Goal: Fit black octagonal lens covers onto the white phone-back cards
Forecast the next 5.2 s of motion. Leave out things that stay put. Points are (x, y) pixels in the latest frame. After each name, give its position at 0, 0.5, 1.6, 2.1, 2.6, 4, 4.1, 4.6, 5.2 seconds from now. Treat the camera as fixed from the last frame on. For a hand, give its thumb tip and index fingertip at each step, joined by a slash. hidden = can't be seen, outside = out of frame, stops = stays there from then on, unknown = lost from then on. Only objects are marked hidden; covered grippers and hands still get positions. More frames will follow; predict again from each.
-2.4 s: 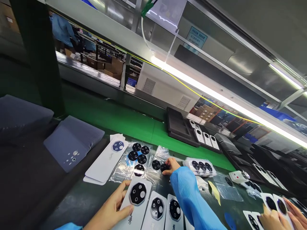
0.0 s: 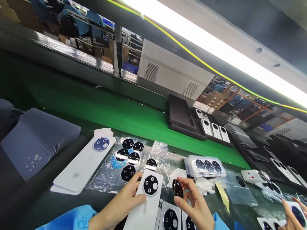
white phone-back card: (145, 204) (145, 203) (146, 200) (145, 189) (144, 189) (143, 195) stops
black octagonal lens cover: (177, 189) (175, 190) (174, 190) (173, 189) (172, 188) stops
left hand: (153, 192)/(152, 173) (154, 192)/(152, 172) (152, 188)/(149, 169) (146, 177)/(140, 162) (146, 177)/(140, 163) (149, 182)/(146, 162) (149, 183)/(146, 162) stops

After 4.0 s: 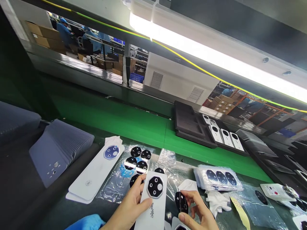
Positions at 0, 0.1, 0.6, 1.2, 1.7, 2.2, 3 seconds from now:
white phone-back card: (152, 208) (151, 208) (152, 209) (151, 211) (152, 226) outside outside
black octagonal lens cover: (181, 203) (181, 202) (181, 203) (181, 204) (162, 204) stops
left hand: (158, 194)/(154, 172) (158, 195)/(154, 172) (159, 196)/(154, 171) (158, 198)/(153, 173) (157, 212)/(158, 184) (157, 221)/(158, 186) (155, 220)/(158, 187)
right hand: (181, 210)/(180, 194) (181, 210)/(179, 194) (179, 210)/(179, 194) (179, 213)/(179, 194) (162, 216)/(164, 193) (162, 218)/(160, 193) (160, 219)/(159, 196)

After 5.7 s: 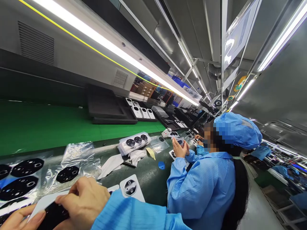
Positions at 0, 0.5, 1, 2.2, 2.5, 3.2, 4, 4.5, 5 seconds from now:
white phone-back card: hidden (43, 222) outside outside outside outside outside outside outside
black octagonal lens cover: hidden (53, 216) (59, 211) (57, 217) (58, 223) (68, 222) (71, 219) (63, 225) (64, 226)

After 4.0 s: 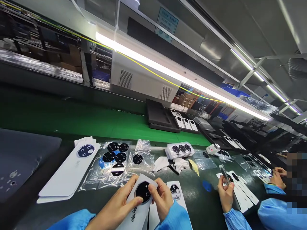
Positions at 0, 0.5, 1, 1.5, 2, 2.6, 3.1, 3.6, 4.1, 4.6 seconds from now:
white phone-back card: (135, 210) (130, 210) (131, 211) (126, 207) (129, 204) (134, 200) (135, 200) (137, 201) stops
black octagonal lens cover: (143, 192) (142, 192) (142, 193) (140, 189) (140, 184) (139, 179) (141, 180) (142, 182) stops
left hand: (141, 195)/(143, 178) (140, 194)/(141, 191) (138, 195)/(142, 195) (141, 188)/(142, 187) (143, 182)/(138, 182) (140, 174)/(138, 178) unknown
right hand: (150, 184)/(151, 192) (145, 185)/(150, 190) (145, 189)/(153, 191) (142, 183)/(144, 186) (143, 178)/(145, 178) (143, 183)/(137, 183) unknown

